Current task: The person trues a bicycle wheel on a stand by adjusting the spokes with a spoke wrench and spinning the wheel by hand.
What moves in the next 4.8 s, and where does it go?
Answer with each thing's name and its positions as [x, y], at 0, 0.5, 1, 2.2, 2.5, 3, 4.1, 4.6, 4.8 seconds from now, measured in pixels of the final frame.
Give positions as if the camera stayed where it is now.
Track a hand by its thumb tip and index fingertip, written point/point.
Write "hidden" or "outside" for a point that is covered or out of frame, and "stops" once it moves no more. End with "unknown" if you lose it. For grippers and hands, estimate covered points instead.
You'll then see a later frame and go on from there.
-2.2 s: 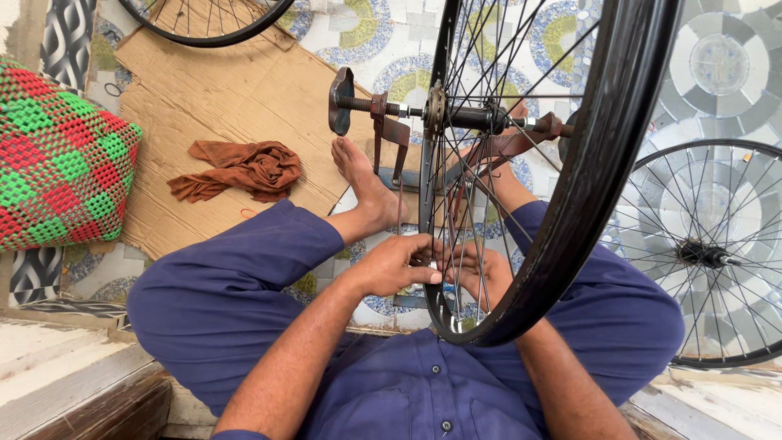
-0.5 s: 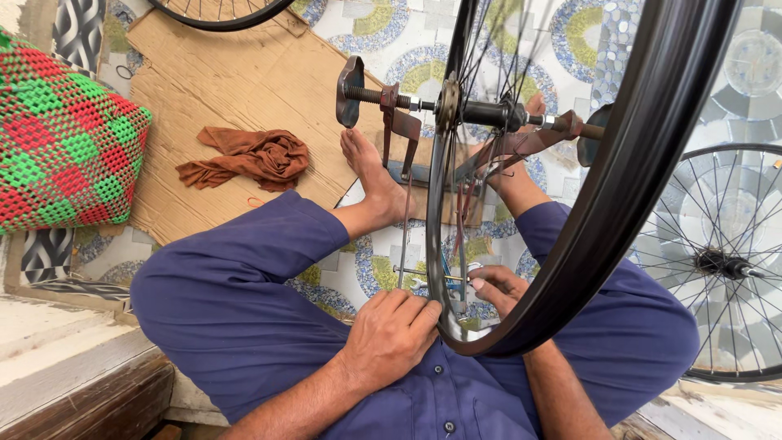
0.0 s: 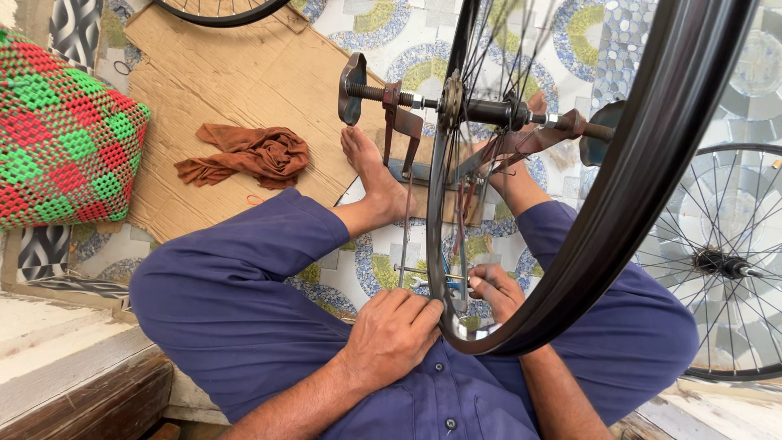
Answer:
round silver spoke wrench: [472, 284] [474, 283] [479, 261] [462, 284] [464, 280] [449, 306] [466, 287] [459, 299] [448, 285]
left hand: [435, 333]/[439, 306] [436, 332]/[439, 308] [444, 353]/[440, 324] [457, 292]/[453, 271] [470, 279]/[450, 256] [447, 318]/[463, 303] [464, 300]/[475, 283] [456, 309]/[475, 285] [448, 306]/[468, 284]
right hand: [476, 281]/[469, 282] [483, 271]/[473, 282] [488, 269]/[478, 263] [468, 302]/[469, 283] [448, 315]/[460, 298] [455, 354]/[467, 333] [477, 335]/[482, 323] [479, 343]/[477, 334] [482, 327]/[484, 311]

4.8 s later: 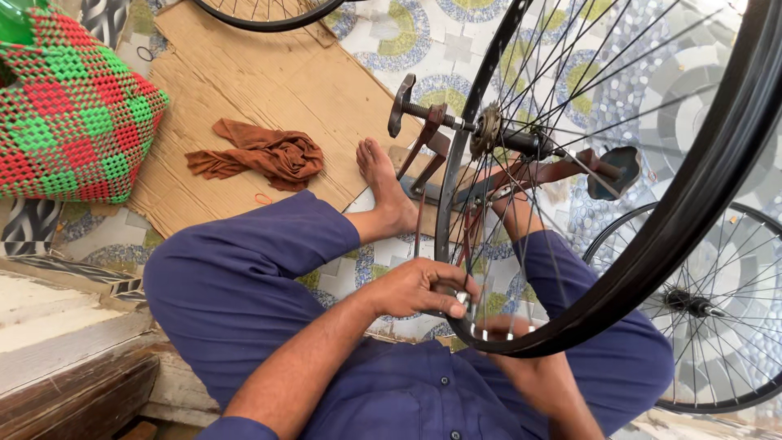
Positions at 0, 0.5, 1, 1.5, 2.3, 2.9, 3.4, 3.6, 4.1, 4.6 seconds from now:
black spoked bicycle wheel: [533, 149] [534, 162] [552, 157] [531, 161] [533, 159] [534, 157] [530, 152] [531, 153] [526, 157] [532, 155]
round silver spoke wrench: [462, 298] [457, 304] [488, 285] [498, 297] [497, 289] [465, 292] [457, 290] [457, 287] [452, 294] [461, 295]
left hand: [463, 317]/[480, 300] [443, 266]/[440, 258] [527, 367]/[510, 334] [445, 350]/[451, 324] [456, 354]/[461, 327] [452, 352]/[459, 328] [453, 350]/[457, 328] [454, 352]/[458, 331] [449, 358]/[454, 332] [466, 270]/[463, 263]
right hand: [486, 344]/[488, 329] [466, 311]/[460, 293] [493, 285]/[492, 267] [502, 299]/[498, 282] [496, 297]/[496, 275] [468, 304]/[467, 276] [459, 300]/[459, 275] [452, 295]/[454, 279] [451, 301]/[465, 294] [468, 300]/[465, 280]

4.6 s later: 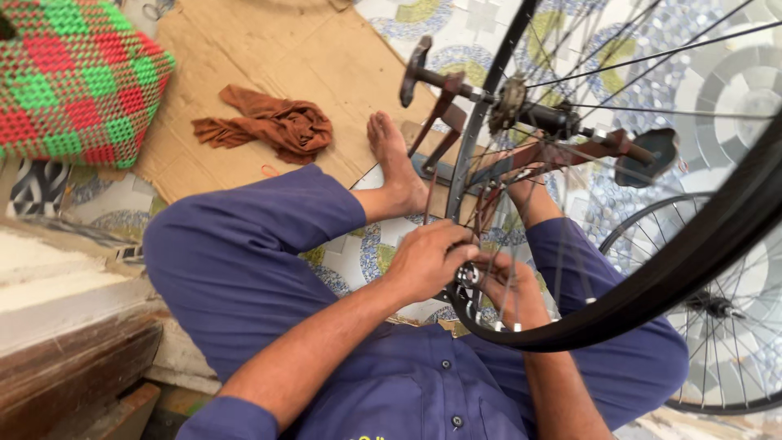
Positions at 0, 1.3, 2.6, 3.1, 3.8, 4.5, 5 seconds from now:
round silver spoke wrench: [468, 274] hidden [500, 272] [499, 272] [496, 272] [499, 271] [476, 266]
left hand: [475, 248]/[472, 241] [482, 284]/[458, 248] [450, 326]/[459, 301] [452, 327]/[460, 302] [476, 349]/[471, 315] [461, 341]/[470, 313] [466, 241]/[461, 230]
right hand: [475, 278]/[472, 258] [490, 295]/[490, 285] [509, 272]/[513, 264] [506, 273]/[511, 265] [503, 273]/[507, 267] [502, 274]/[506, 266] [482, 273]/[482, 253]

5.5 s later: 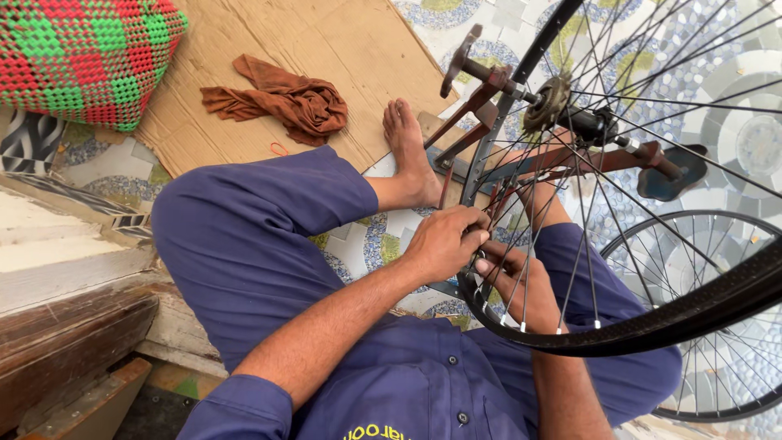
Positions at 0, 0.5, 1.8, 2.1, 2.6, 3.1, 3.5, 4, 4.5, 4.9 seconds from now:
black spoked bicycle wheel: [586, 132] [583, 125] [570, 145] [580, 145] [569, 141] [567, 141] [571, 141] [565, 139] [556, 138] [556, 138]
round silver spoke wrench: [479, 257] hidden [469, 269] [486, 272] [510, 275] [515, 267] [516, 267] [512, 266] stops
left hand: [483, 235]/[484, 229] [489, 264]/[474, 250] [487, 249]/[473, 246] [567, 291]/[551, 278] [458, 322]/[466, 294] [459, 327]/[471, 301] [480, 352]/[473, 305] [701, 124]/[688, 45] [413, 236]/[405, 226] [412, 248]/[400, 242]
right hand: [481, 265]/[479, 245] [490, 283]/[499, 257] [475, 277]/[480, 254] [473, 279]/[481, 259] [516, 279]/[516, 262] [516, 278]/[521, 254] [515, 273]/[518, 255] [510, 270]/[515, 254] [508, 267]/[514, 249] [504, 266]/[510, 250]

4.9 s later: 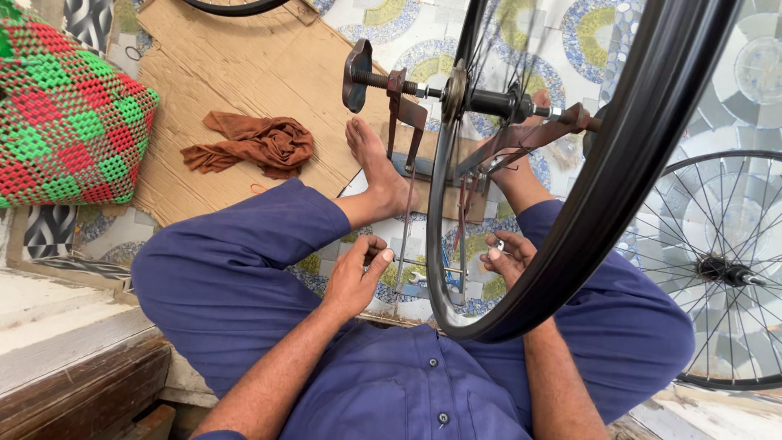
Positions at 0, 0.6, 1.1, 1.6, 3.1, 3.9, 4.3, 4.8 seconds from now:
round silver spoke wrench: [499, 247] [497, 246] [495, 247] [494, 246] [463, 255] [445, 254] [445, 255] [438, 251]
left hand: [390, 253]/[382, 249] [393, 252]/[386, 262] [383, 256]/[384, 242] [432, 321]/[433, 298] [432, 322]/[433, 300] stops
right hand: [494, 251]/[499, 233] [491, 252]/[499, 233] [490, 252]/[497, 234] [489, 252]/[495, 234] [468, 259]/[470, 233] [433, 262]/[449, 248] [422, 264]/[462, 257] [442, 260]/[437, 248]

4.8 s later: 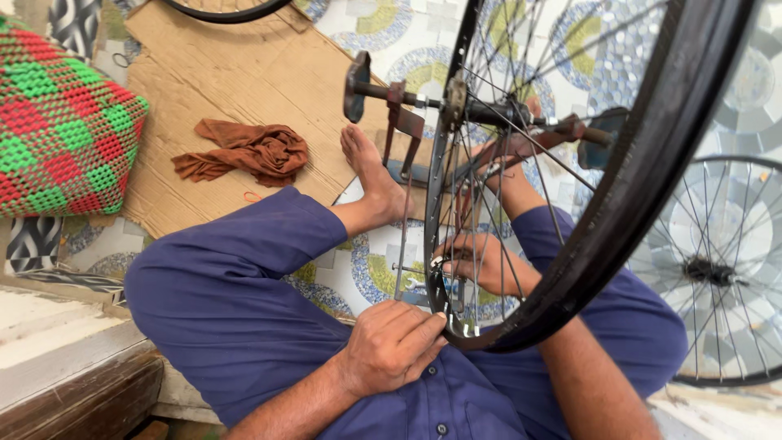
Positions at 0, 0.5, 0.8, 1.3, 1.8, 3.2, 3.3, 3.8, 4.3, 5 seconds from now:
round silver spoke wrench: [440, 262] [495, 259] [492, 275] [456, 266] [443, 268] [442, 262] [440, 265] [444, 264] [441, 266] [484, 255]
left hand: [442, 341]/[441, 318] [445, 345]/[444, 323] [443, 344]/[442, 324] [448, 344]/[447, 322] [442, 347]/[442, 322] [444, 344]/[446, 322] [443, 346]/[446, 322] [443, 345]/[445, 321] [465, 363]/[446, 322] [433, 340]/[432, 313]
right hand: [444, 271]/[438, 259] [495, 257]/[485, 244] [506, 282]/[481, 258] [460, 260]/[456, 244] [426, 272]/[459, 258] [434, 274]/[443, 257] [441, 270]/[442, 253] [435, 278]/[453, 265] [446, 272]/[447, 255] [483, 252]/[486, 241]

